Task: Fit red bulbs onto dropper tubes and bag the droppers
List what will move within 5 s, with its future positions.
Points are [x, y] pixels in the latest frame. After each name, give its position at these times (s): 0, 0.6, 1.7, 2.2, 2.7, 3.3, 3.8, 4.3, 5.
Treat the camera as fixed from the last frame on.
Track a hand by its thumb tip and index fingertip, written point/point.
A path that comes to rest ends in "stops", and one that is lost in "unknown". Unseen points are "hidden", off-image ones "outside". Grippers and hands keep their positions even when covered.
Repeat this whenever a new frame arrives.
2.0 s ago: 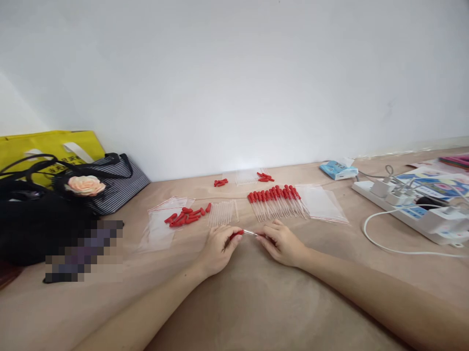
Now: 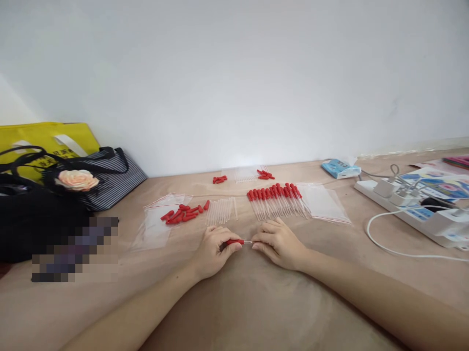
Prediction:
red rubber bulb: [233, 242] [269, 191] hidden hidden hidden hidden hidden hidden hidden
clear dropper tube: [248, 242] [273, 199] hidden hidden hidden hidden hidden hidden hidden
red rubber bulb: [207, 205] [207, 205] [205, 205] [217, 210] [228, 236] [229, 236] [232, 247] [231, 249] [232, 224]
clear dropper tube: hidden hidden hidden [251, 201] [247, 228] [245, 234] [247, 244] [245, 245] [246, 227]
left hand: [241, 244]/[243, 246] [236, 243]/[237, 233] [209, 201]/[202, 205] [215, 211]/[214, 214] [233, 237]/[236, 237] [236, 237]/[238, 237] [240, 248]/[239, 251] [240, 249]/[240, 252] [232, 244]/[226, 223]
right hand: [254, 245]/[252, 246] [272, 198]/[271, 193] unknown

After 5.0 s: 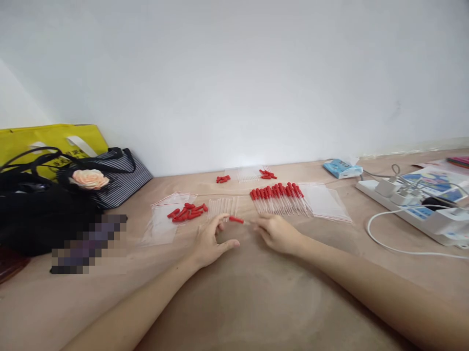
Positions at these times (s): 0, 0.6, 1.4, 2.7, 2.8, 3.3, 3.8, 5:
red rubber bulb: [236, 220] [249, 194] hidden hidden hidden hidden hidden hidden
red rubber bulb: hidden hidden [202, 207] [233, 229] [233, 229] [234, 230] [235, 237] [237, 237]
clear dropper tube: hidden hidden hidden [255, 222] [253, 222] [249, 230] [249, 237] [248, 237]
left hand: [236, 240]/[230, 220] [230, 235]/[229, 236] [205, 210]/[207, 210] [236, 232]/[237, 230] [237, 234]/[239, 228] [239, 233]/[243, 232] [241, 237]/[243, 242] [241, 238]/[243, 240]
right hand: [257, 226]/[253, 226] [250, 207]/[250, 206] [235, 205]/[239, 206] [264, 227]/[261, 226] [264, 228]/[261, 228] [261, 233]/[258, 233] [259, 238]/[256, 239] [254, 240]/[254, 242]

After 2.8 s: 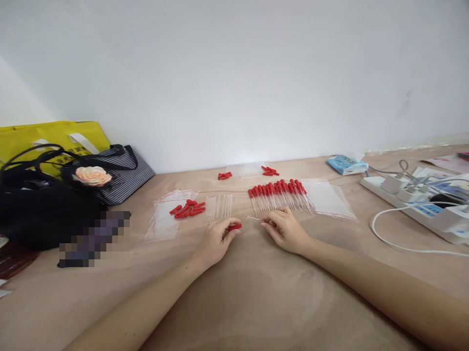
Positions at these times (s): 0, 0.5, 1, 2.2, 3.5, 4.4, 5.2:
clear dropper tube: [254, 219] [250, 227] [250, 234] [250, 233] hidden hidden hidden
pile of red rubber bulbs: [188, 209] [188, 209] [188, 209] [188, 209] [195, 207] [222, 208] [218, 212]
bunch of clear dropper tubes: [220, 207] [220, 207] [220, 207] [220, 207] [213, 209] [233, 208] [242, 209]
stack of clear zip bags: [164, 216] [164, 216] [164, 216] [164, 216] [162, 209] [187, 210] [187, 210]
left hand: [239, 230]/[241, 225] [240, 230]/[244, 229] [243, 234]/[244, 238] [242, 235]/[245, 237] [196, 203]/[195, 198] [226, 206]/[228, 202] [232, 197]/[226, 197]
right hand: [265, 225]/[262, 225] [262, 230]/[259, 230] [261, 235]/[258, 236] [256, 237]/[256, 239] [211, 208]/[214, 200] [231, 212]/[229, 207] [245, 221]/[252, 222]

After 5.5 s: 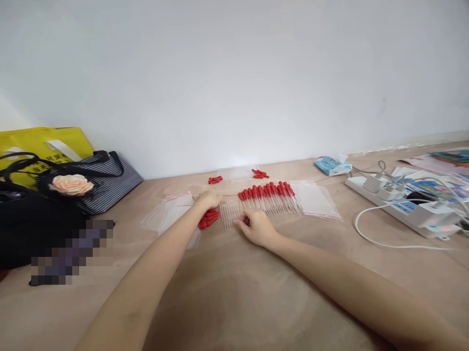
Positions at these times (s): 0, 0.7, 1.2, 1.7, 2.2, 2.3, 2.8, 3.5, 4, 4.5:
red rubber bulb: hidden hidden [210, 202] [223, 239] [229, 233] [229, 232] [228, 232] [230, 244] [227, 241] [242, 198]
clear dropper tube: [238, 219] [248, 213] [253, 220] [251, 221] [246, 225] [244, 228] [242, 233] [241, 242] [238, 240] [251, 210]
left hand: [223, 196]/[219, 199] [211, 204]/[213, 205] [211, 204]/[215, 205] [220, 244]/[222, 239] [230, 236]/[235, 230] [230, 235]/[236, 232] [233, 236]/[234, 236] [238, 245]/[238, 246] [236, 243]/[236, 244] [221, 231]/[219, 215]
right hand: [237, 223]/[242, 225] [250, 218]/[244, 216] [256, 222]/[252, 221] [256, 224]/[252, 224] [254, 229]/[247, 229] [252, 232]/[245, 231] [251, 237]/[243, 238] [247, 243]/[243, 246] [243, 242]/[240, 245] [256, 214]/[251, 213]

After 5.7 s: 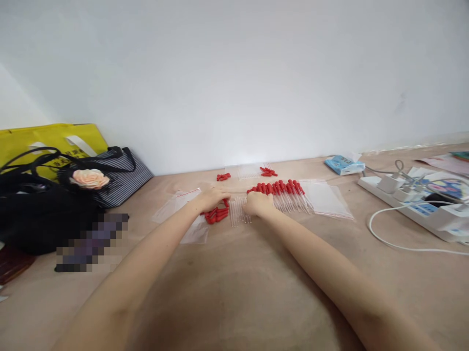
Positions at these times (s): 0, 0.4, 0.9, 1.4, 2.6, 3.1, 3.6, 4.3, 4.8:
red rubber bulb: [226, 201] [228, 216] [236, 230] [237, 230] [239, 242] [240, 242] [254, 191] [250, 192] hidden
clear dropper tube: hidden [253, 196] [252, 226] [251, 229] [249, 240] [250, 240] [260, 202] [253, 201] hidden
left hand: [223, 201]/[227, 204] [228, 218]/[232, 212] [241, 234]/[241, 231] [242, 233]/[244, 231] [246, 243]/[245, 246] [244, 243]/[246, 245] [233, 231]/[234, 223] [231, 231]/[233, 230] [224, 224]/[225, 219]
right hand: [247, 206]/[249, 204] [253, 199]/[256, 202] [264, 231]/[263, 232] [261, 234]/[261, 236] [256, 237]/[255, 242] [256, 241]/[260, 241] [260, 200]/[262, 206] [252, 201]/[259, 206] [246, 205]/[252, 208]

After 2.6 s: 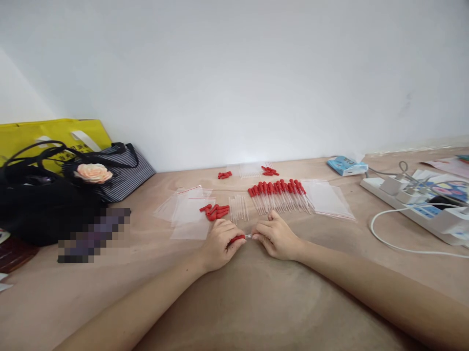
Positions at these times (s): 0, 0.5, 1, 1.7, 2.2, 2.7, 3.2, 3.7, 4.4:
red rubber bulb: [238, 238] [239, 238] [255, 188] [250, 190] hidden hidden hidden hidden hidden
clear dropper tube: [248, 237] [250, 237] [261, 199] [253, 199] hidden hidden hidden hidden hidden
red rubber bulb: [205, 208] [205, 208] [205, 208] [205, 208] [205, 208] [198, 207] [201, 200] [239, 240] [238, 231]
clear dropper tube: hidden hidden hidden hidden hidden hidden [245, 198] [261, 215] [257, 220]
left hand: [245, 239]/[244, 242] [244, 240]/[245, 241] [233, 228]/[234, 220] [231, 228]/[233, 227] [224, 221]/[225, 215] [202, 208]/[203, 208] [195, 206]/[197, 201] [233, 232]/[242, 238] [237, 237]/[244, 230]
right hand: [255, 234]/[255, 239] [255, 238]/[259, 238] [261, 198]/[262, 204] [253, 199]/[259, 204] [246, 202]/[252, 206] [244, 205]/[249, 209] [245, 201]/[249, 205] [270, 222]/[267, 224] [268, 225]/[265, 226]

